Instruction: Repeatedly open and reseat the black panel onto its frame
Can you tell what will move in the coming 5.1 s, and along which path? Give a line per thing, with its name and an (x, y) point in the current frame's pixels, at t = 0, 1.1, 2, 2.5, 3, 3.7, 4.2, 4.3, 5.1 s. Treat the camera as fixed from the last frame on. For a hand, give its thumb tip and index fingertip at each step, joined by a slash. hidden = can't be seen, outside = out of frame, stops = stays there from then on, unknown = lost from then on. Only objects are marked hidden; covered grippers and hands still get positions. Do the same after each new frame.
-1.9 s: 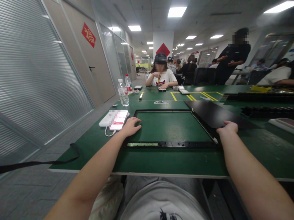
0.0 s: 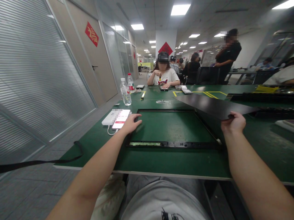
black flat panel: (215, 106) (167, 118) (159, 119) (166, 122) (167, 123) stops
left hand: (141, 121)/(142, 117) (132, 111)/(134, 106) (128, 109)/(131, 107) (139, 117)/(137, 115) (138, 119)/(137, 116) (141, 119)/(139, 117) stops
right hand: (229, 113)/(233, 112) (203, 120)/(198, 120) (202, 119)/(199, 117) (205, 120)/(204, 118) (205, 120)/(204, 119) (205, 119)/(205, 119) (206, 121)/(205, 121) (205, 121)/(204, 121) (203, 122)/(202, 122)

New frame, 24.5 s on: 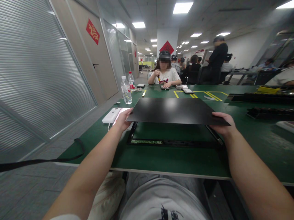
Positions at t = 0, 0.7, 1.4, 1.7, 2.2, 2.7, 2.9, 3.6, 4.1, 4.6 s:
black flat panel: (173, 111) (165, 115) (168, 119) (168, 119) (168, 120) (170, 120) stops
left hand: (134, 109)/(136, 107) (134, 112)/(137, 104) (138, 115)/(139, 110) (139, 116)/(139, 111) (140, 116)/(139, 113) (142, 118)/(141, 114) (143, 119)/(142, 115) (143, 120)/(143, 116) stops
right hand: (211, 115)/(207, 109) (204, 120)/(200, 118) (207, 116)/(206, 115) (206, 116)/(206, 116) (206, 117)/(207, 117) (208, 118)/(208, 118) (209, 120)/(208, 119) (208, 120)/(207, 120) (208, 121)/(206, 121) unknown

